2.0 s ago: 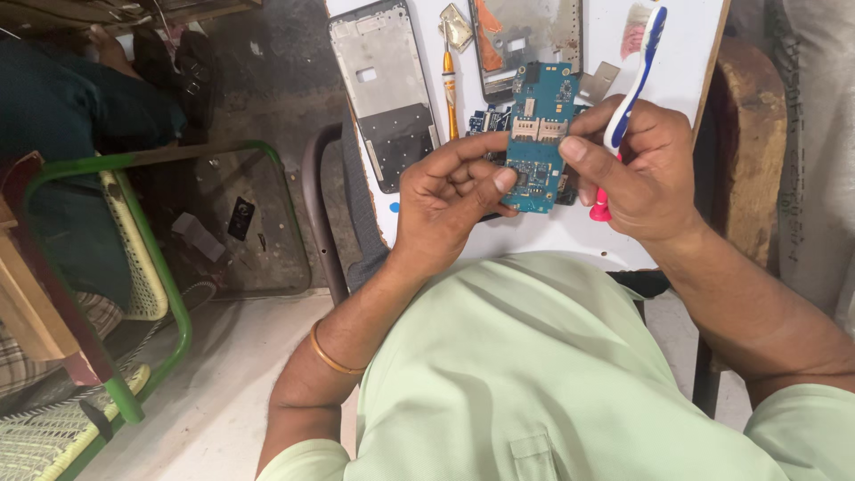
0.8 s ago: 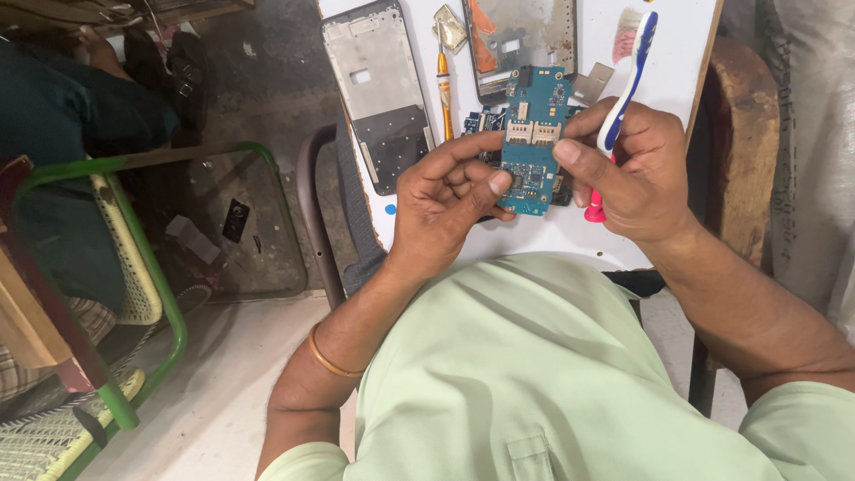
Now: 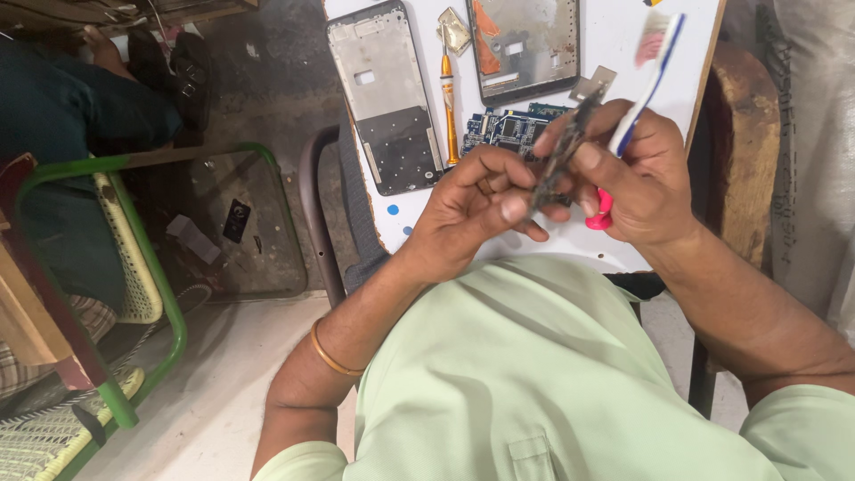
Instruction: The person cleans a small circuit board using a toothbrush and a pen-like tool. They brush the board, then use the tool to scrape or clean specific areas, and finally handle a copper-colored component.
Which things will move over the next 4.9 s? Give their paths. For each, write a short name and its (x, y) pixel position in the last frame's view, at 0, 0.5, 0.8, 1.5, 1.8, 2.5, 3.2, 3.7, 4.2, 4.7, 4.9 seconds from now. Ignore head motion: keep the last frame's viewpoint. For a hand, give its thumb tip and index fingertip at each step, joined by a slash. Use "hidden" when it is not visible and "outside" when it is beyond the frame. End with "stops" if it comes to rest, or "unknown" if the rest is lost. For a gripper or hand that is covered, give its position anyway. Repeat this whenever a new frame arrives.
teal phone circuit board: (561, 154) (519, 135) (517, 136) (517, 139) (505, 136) (513, 142) (525, 150) (516, 141) (515, 133) (506, 145) (507, 144)
blue and pink toothbrush: (628, 120) (602, 130) (597, 139) (608, 131) (605, 136) (601, 142) (600, 139) (592, 139) (594, 135) (586, 156) (587, 154)
left hand: (518, 205)/(524, 187) (514, 185)/(486, 111) (511, 188)/(488, 117) (519, 199)/(490, 124) (509, 187)/(481, 117) (514, 192)/(485, 128) (523, 198)/(499, 137) (513, 192)/(488, 127) (505, 187)/(484, 123) (483, 173)/(479, 162) (485, 173)/(482, 164)
right hand: (589, 146)/(579, 147) (560, 158)/(546, 152) (548, 179)/(543, 155) (569, 154)/(553, 161) (560, 160)/(543, 151) (550, 175)/(548, 156) (551, 174)/(556, 169) (544, 176)/(547, 163) (544, 172)/(544, 160) (536, 183)/(539, 170) (538, 182)/(541, 167)

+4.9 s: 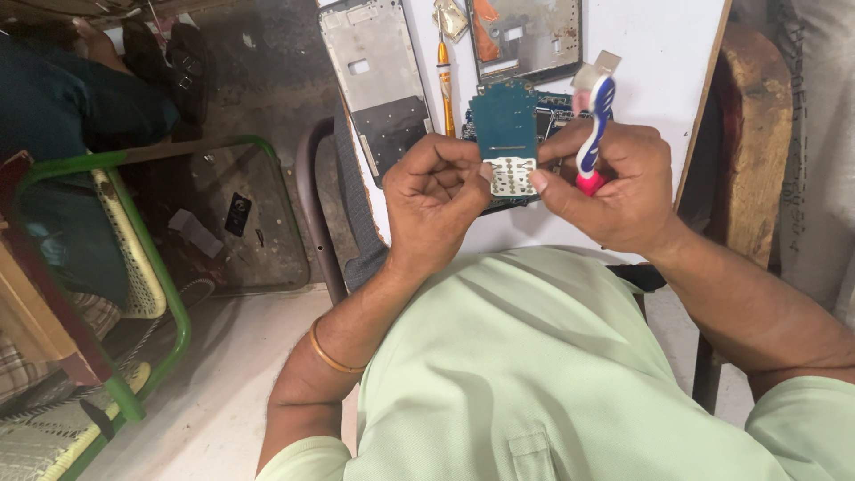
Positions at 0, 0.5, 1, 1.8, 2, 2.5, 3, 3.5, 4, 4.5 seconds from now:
blue and pink toothbrush: (590, 147) (605, 131) (600, 137) (598, 137) (596, 140) (592, 144) (589, 146) (594, 140) (587, 145) (580, 152)
left hand: (485, 168)/(482, 158) (492, 172)/(490, 149) (496, 176)/(489, 159) (492, 176)/(488, 159) (490, 175)/(485, 159) (499, 175)/(491, 165) (496, 177)/(488, 165) (508, 180)/(494, 160) (502, 178)/(487, 165) (499, 174)/(483, 169)

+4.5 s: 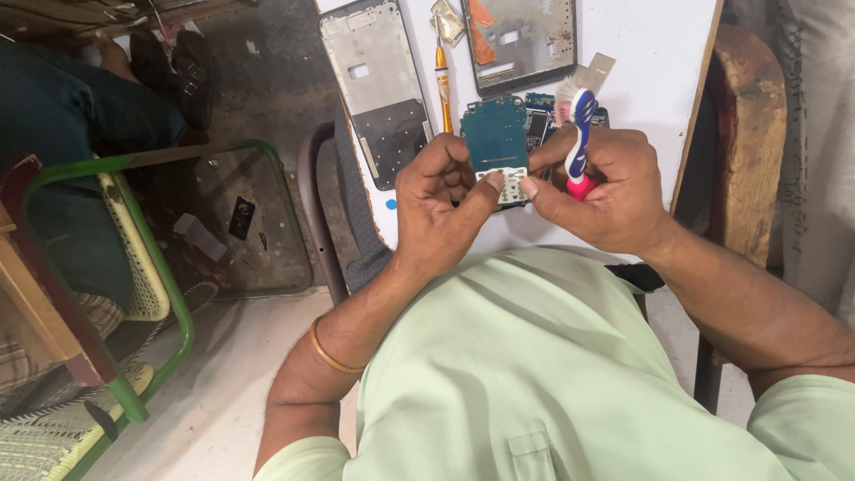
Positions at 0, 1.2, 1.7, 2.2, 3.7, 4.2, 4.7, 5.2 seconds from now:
teal phone circuit board: (497, 150) (517, 98) (493, 135) (505, 145) (479, 133) (471, 131) (292, 143) (300, 152)
blue and pink toothbrush: (577, 154) (609, 117) (591, 132) (583, 138) (574, 141) (601, 133) (554, 70) (556, 55)
left hand: (497, 176)/(481, 171) (494, 173)/(496, 154) (499, 176)/(500, 163) (507, 180)/(512, 173) (478, 162)/(486, 163) (472, 158)/(477, 159) (332, 155)/(319, 141) (300, 164)/(328, 152)
right hand: (529, 182)/(534, 170) (552, 158)/(547, 124) (541, 171)/(541, 152) (533, 175)/(547, 168) (535, 186)/(525, 142) (567, 157)/(568, 176) (544, 96)/(543, 35) (463, 120)/(438, 115)

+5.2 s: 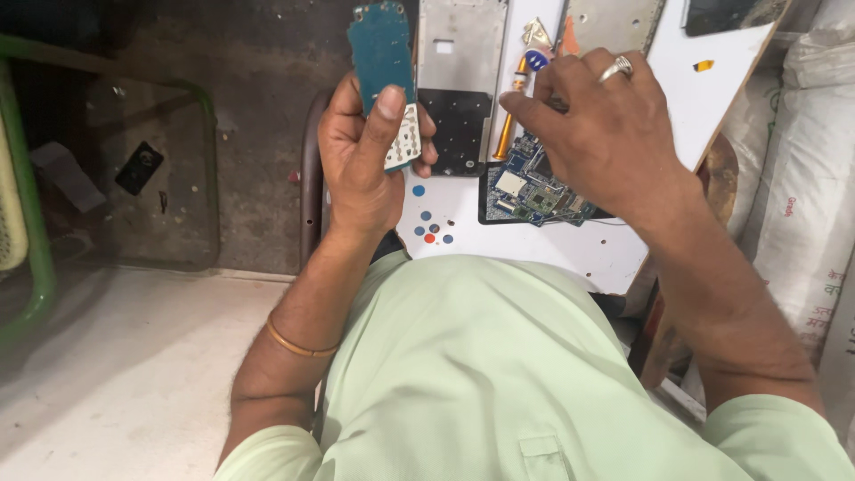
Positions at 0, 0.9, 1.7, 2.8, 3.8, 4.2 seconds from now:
teal phone circuit board: (385, 83) (362, 91) (437, 103) (558, 103) (567, 123) (570, 130)
orange precision screwdriver: (516, 96) (605, 110) (639, 157) (652, 191) (614, 215) (622, 209)
left hand: (391, 93)/(404, 96) (397, 100)/(375, 59) (454, 117)/(455, 86) (523, 77)/(581, 108) (530, 96)/(588, 136) (532, 98)/(590, 142)
right hand: (532, 108)/(512, 97) (595, 97)/(606, 87) (630, 149)/(639, 145) (637, 176)/(648, 165) (587, 204)/(597, 197) (594, 190)/(604, 180)

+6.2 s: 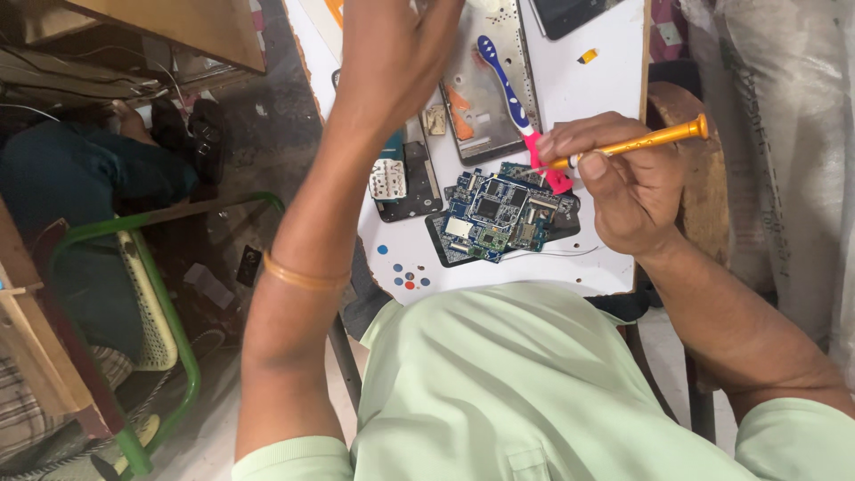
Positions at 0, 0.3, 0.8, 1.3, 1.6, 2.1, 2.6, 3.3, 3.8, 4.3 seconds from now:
orange precision screwdriver: (623, 147) (538, 140) (503, 186) (504, 190) (507, 199) (524, 180) (525, 210) (592, 198) hidden hidden
curled copper wire piece: hidden (477, 159) (477, 181) (490, 190) (508, 207) (525, 198) (534, 219) (520, 204) (709, 266) (782, 356)
left hand: (461, 12)/(455, 11) (453, 139)/(476, 138) (457, 167)/(479, 153) (478, 170)/(477, 148) (496, 181)/(502, 168) (516, 213)/(513, 178) (520, 234)/(519, 206) (511, 225)/(504, 209) (672, 290)/(693, 265) (738, 368)/(798, 334)
right hand: (594, 162)/(572, 151) (544, 169)/(523, 141) (520, 195)/(509, 183) (515, 203)/(510, 192) (530, 205)/(522, 209) (543, 192)/(532, 198) (549, 217)/(531, 220) (539, 212)/(549, 197) (717, 286)/(725, 283) (804, 369)/(798, 365)

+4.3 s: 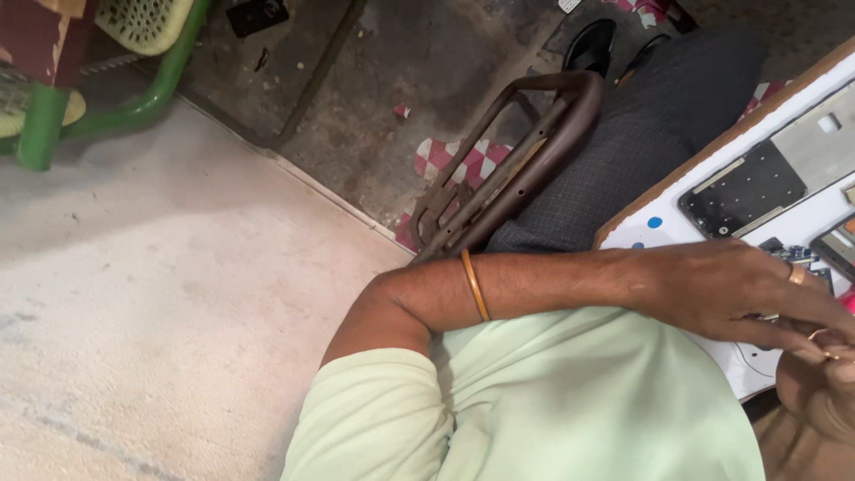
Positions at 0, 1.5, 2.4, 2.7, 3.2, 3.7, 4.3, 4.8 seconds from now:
orange precision screwdriver: hidden (667, 161) (659, 101) (688, 68) (760, 45) (755, 49) (775, 36) (706, 17)
curled copper wire piece: (824, 342) (614, 163) (602, 96) (617, 82) (619, 132) stops
left hand: (798, 354)/outside (374, 134)/(357, 119) (346, 107)/(322, 93) (345, 107)/(322, 93) (341, 103)/(322, 92) (341, 103)/(321, 92) (285, 28)/(265, 14) outside
right hand: (835, 356)/(829, 351) (603, 168)/(630, 159) (593, 101)/(618, 90) (650, 70)/(668, 43) (710, 52)/(714, 39) (708, 53)/(705, 42) (720, 27)/(724, 21) (672, 11)/outside

